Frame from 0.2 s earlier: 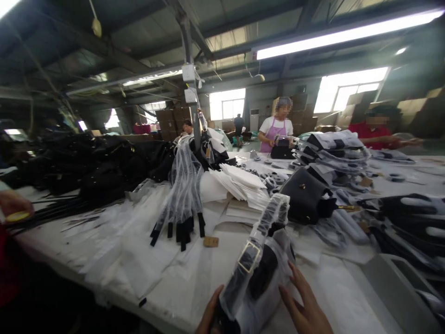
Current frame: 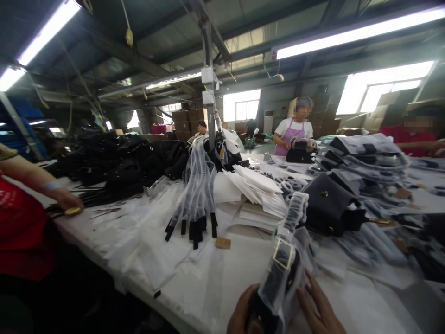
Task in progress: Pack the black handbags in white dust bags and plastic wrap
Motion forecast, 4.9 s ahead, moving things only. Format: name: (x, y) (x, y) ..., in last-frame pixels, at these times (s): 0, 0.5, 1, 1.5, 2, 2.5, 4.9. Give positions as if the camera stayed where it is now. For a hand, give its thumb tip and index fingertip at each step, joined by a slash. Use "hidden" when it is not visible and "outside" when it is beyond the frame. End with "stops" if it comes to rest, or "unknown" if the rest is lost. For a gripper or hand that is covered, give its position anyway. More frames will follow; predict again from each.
black handbag with plastic-wrapped buckle strap: (280, 289) (260, 277) (260, 277) (260, 277) (260, 277) (245, 266) (247, 271)
brown paper hang tag: (222, 243) (223, 243) (235, 253) (264, 276) (280, 299) (264, 277) hidden

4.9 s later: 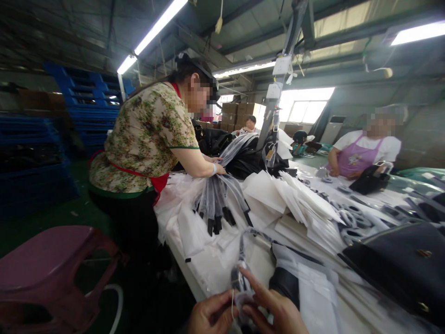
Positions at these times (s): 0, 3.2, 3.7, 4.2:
black handbag with plastic-wrapped buckle strap: (289, 292) (340, 313) (351, 319) (361, 325)
right hand: (246, 308)/(240, 271) (315, 276)/(298, 266) unknown

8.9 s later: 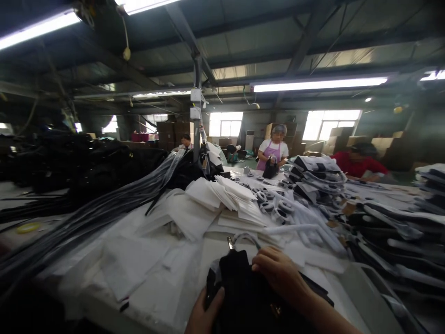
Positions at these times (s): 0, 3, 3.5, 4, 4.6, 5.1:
black handbag with gold hardware: (249, 295) hidden hidden (282, 293) (280, 297) (279, 296)
translucent plastic strap sleeve: hidden (170, 233) (224, 311) outside (211, 311) (206, 325)
left hand: (221, 285)/(219, 278) (179, 241)/(176, 238) (223, 328)/(223, 330) outside (201, 308)/(199, 295) (201, 327)/(199, 312)

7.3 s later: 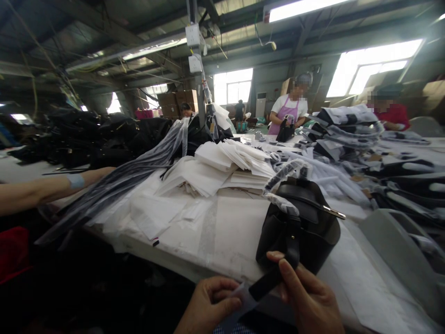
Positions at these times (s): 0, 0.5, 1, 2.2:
translucent plastic strap sleeve: (240, 302) (242, 303) (259, 290) (270, 264)
left hand: (242, 301)/(241, 294) (243, 303)/(243, 295) (268, 276)/(266, 270) (275, 244)/(268, 240)
right hand: (278, 263)/(268, 255) (275, 263)/(266, 258) (273, 265)/(262, 258) (277, 245)/(273, 255)

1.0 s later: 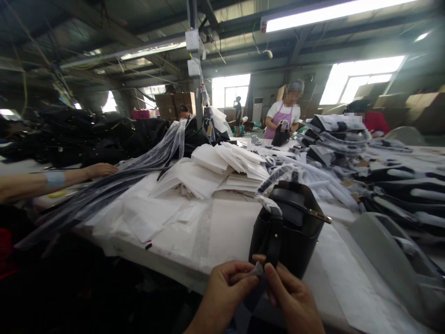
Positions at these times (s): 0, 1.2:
translucent plastic strap sleeve: (252, 292) (263, 266)
left hand: (260, 278)/(259, 273) (268, 247)/(261, 243)
right hand: (266, 267)/(255, 260) (270, 247)/(266, 258)

